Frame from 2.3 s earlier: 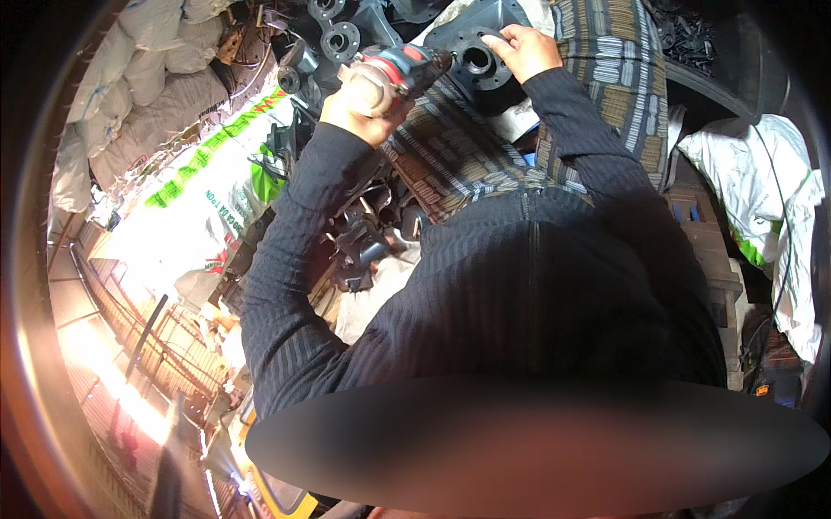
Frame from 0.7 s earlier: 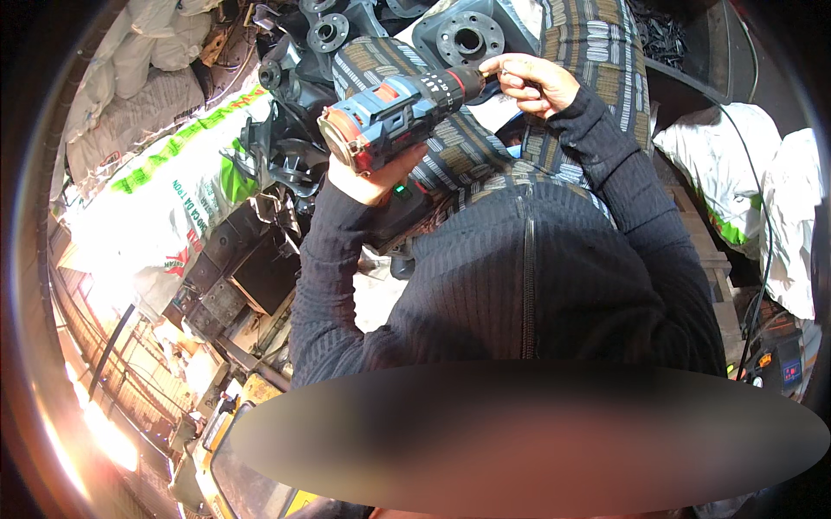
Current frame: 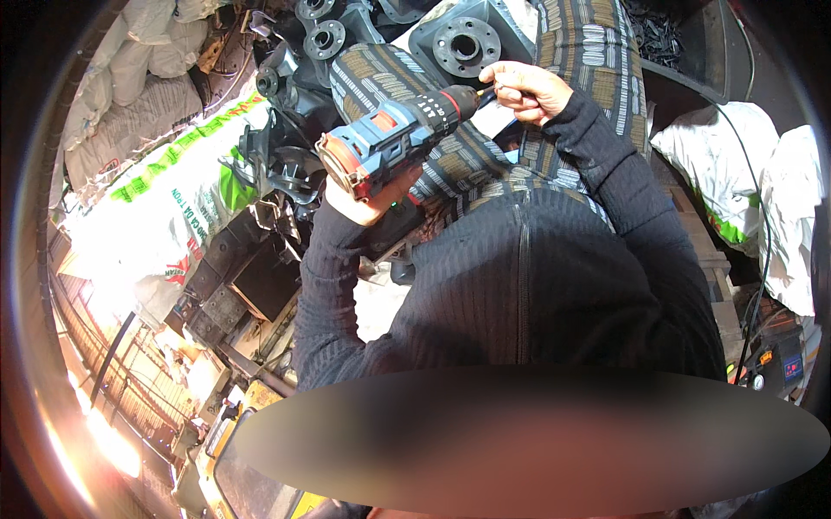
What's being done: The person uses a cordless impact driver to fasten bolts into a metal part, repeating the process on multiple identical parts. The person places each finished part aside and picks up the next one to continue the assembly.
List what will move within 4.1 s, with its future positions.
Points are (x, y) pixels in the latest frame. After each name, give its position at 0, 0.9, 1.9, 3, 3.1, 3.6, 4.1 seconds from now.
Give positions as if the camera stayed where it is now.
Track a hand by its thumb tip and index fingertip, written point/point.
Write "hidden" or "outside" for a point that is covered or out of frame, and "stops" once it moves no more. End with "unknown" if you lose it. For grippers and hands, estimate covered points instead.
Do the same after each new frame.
blue and red cordless driver: (390, 139) (400, 149) (413, 105) (424, 135) (423, 138) (426, 123) (424, 81)
left hand: (417, 173)/(407, 141) (416, 181)/(419, 147) (405, 133)/(400, 117) (452, 169)/(440, 132) (452, 168)/(443, 138) (444, 155)/(434, 117) (436, 116)/(426, 97)
right hand: (502, 76)/(481, 78) (497, 72)/(481, 84) (506, 31)/(484, 39) (509, 50)/(481, 66) (508, 51)/(480, 68) (511, 49)/(478, 65) (476, 65)/(479, 78)

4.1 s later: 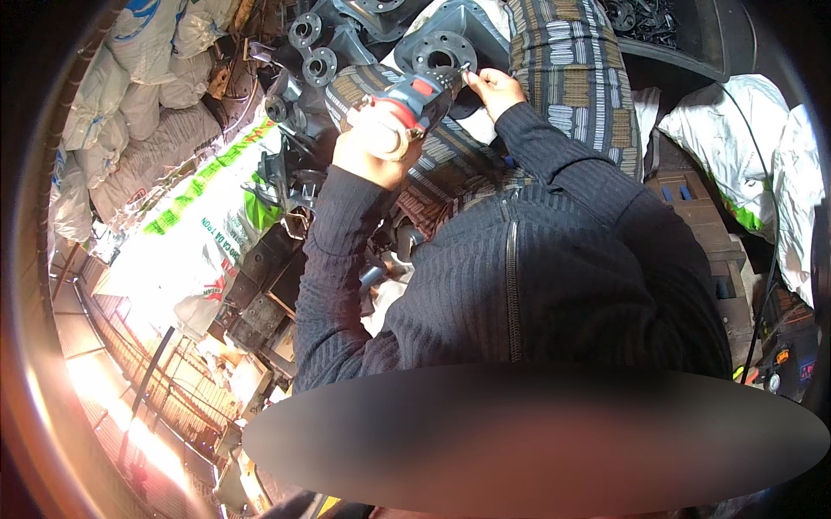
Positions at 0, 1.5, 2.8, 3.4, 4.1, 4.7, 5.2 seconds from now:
blue and red cordless driver: (403, 110) (405, 164) (377, 88) (398, 81) (396, 133) (444, 203) (444, 203)
dark square horn-shaped part: (448, 48) (442, 57) (454, 47) (457, 51) (450, 53) (345, 101) (339, 162)
left hand: (418, 142)/(408, 125) (431, 198)/(420, 170) (392, 120)/(382, 92) (387, 107)/(386, 96) (397, 154)/(395, 123) (370, 166)/(347, 138) (334, 179)/(338, 176)
right hand: (463, 75)/(469, 86) (489, 79)/(465, 70) (470, 64)/(473, 73) (457, 82)/(457, 91) (464, 78)/(464, 81) (421, 112)/(435, 110) (437, 82)/(435, 79)

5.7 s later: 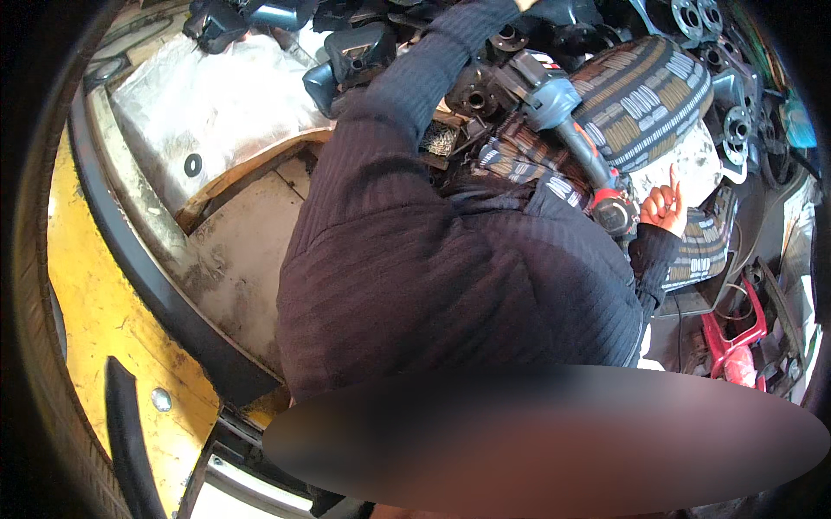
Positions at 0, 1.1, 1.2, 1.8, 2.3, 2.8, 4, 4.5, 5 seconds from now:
blue and red cordless driver: (584, 153) (584, 153) (584, 153) (584, 153) (584, 153) (584, 153) (584, 153) (605, 172) (663, 184)
dark square horn-shaped part: (353, 58) (355, 60) (366, 58) (714, 50) (694, 173) (695, 180) (693, 167) (704, 182) (704, 182)
round black flange with holes: hidden hidden hidden (689, 233) (681, 225) (712, 297) (690, 168) (705, 187) (705, 187)
left hand: outside (382, 67)/(368, 59) (378, 63)/(366, 55) outside (663, 152)/(666, 141) (707, 162)/(708, 154) (689, 136)/(708, 133) (598, 182)/(643, 167) (667, 204)/(701, 198)
right hand: (682, 187)/(671, 165) (735, 320)/(740, 306) (708, 334)/(712, 334) (680, 246)/(679, 249) (682, 226)/(678, 236) (709, 297)/(707, 302) (698, 225)/(698, 205) (687, 218)/(688, 196) (702, 215)/(700, 193)

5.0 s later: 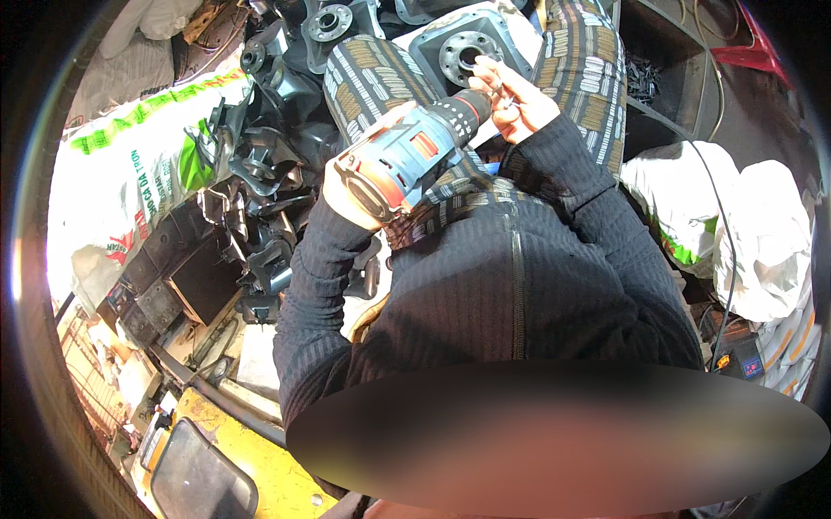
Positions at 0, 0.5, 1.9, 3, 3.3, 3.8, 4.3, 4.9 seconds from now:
blue and red cordless driver: (409, 156) (400, 152) (374, 59) (377, 60) (387, 71) (386, 56) (413, 115) (425, 122)
left hand: (410, 169)/(417, 114) (408, 166)/(419, 120) (380, 84)/(395, 51) (390, 90)/(385, 70) (391, 99)/(384, 77) (394, 89)/(397, 60) (438, 155)/(442, 126) (443, 149)/(444, 114)
right hand: (505, 67)/(479, 63) (499, 70)/(476, 66) (477, 50)/(482, 61) (475, 58)/(491, 64) (475, 58)/(489, 63) (475, 49)/(486, 53) (517, 68)/(503, 46) (509, 64)/(486, 51)

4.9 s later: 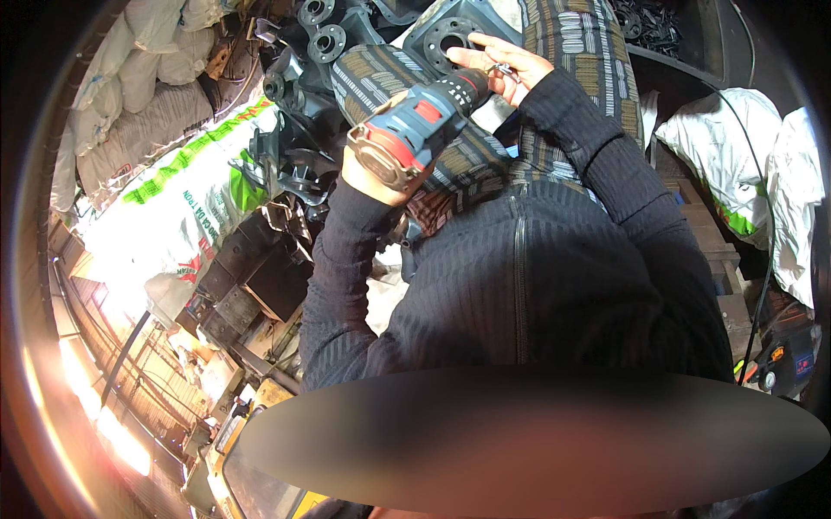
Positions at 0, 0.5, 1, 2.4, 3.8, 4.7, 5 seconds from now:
blue and red cordless driver: (413, 130) (369, 114) (386, 108) (415, 132) (399, 142) (401, 90) (417, 84)
handful of small silver bolts: (504, 70) hidden hidden (519, 80) (500, 105) hidden hidden
left hand: (434, 152)/(426, 119) (394, 144)/(388, 117) (403, 141)/(393, 113) (441, 167)/(426, 128) (412, 175)/(419, 144) (415, 124)/(413, 92) (415, 115)/(413, 81)
right hand: (491, 45)/(471, 36) (488, 47)/(489, 46) (475, 47)/(480, 50) (510, 61)/(491, 45) (502, 121)/(452, 84) (467, 71)/(475, 73) (465, 72)/(478, 85)

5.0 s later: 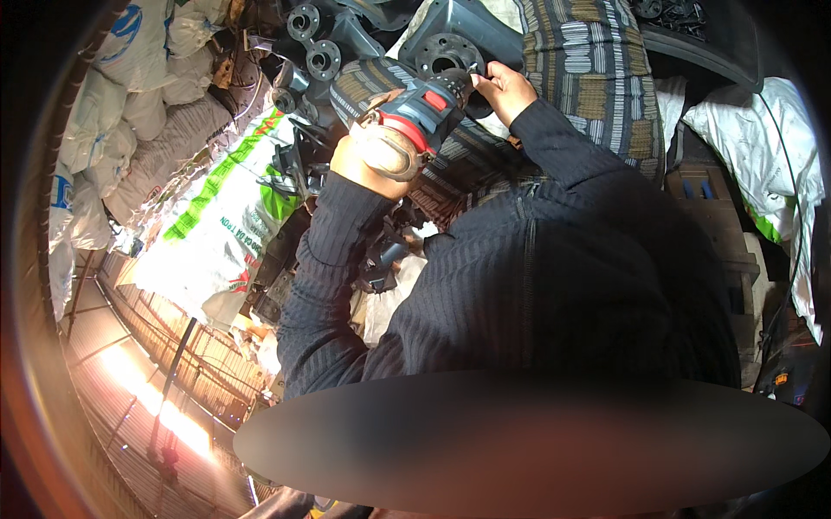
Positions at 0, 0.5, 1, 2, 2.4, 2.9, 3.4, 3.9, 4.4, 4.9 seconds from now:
blue and red cordless driver: (413, 121) (419, 115) (404, 177) (438, 187) (434, 183) (377, 108) (379, 98) (382, 91) (461, 193) (461, 205)
dark square horn-shaped part: (454, 45) (458, 45) (452, 49) (452, 49) (452, 49) (459, 41) (459, 45) (460, 45) (466, 39) (289, 139)
round black flange with holes: (448, 62) (449, 65) (446, 60) (446, 60) (446, 60) (450, 59) (452, 65) (453, 64) (460, 38) (281, 130)
handful of small silver bolts: hidden hidden (512, 92) (493, 82) (489, 83) hidden hidden hidden hidden hidden
left hand: (416, 155)/(409, 118) (428, 148)/(419, 104) (434, 207)/(429, 183) (441, 202)/(431, 163) (434, 202)/(428, 162) (404, 141)/(384, 110) (393, 121)/(398, 89) (389, 114)/(395, 91) (461, 217)/(438, 177) (305, 158)/(309, 152)
right hand: (468, 78)/(485, 87) (470, 82)/(488, 92) (512, 98)/(486, 66) (493, 80)/(478, 61) (489, 69)/(476, 59) (475, 58)/(487, 56) (468, 65)/(473, 62) (472, 64)/(475, 55) (482, 28)/(485, 22) (280, 119)/(281, 105)

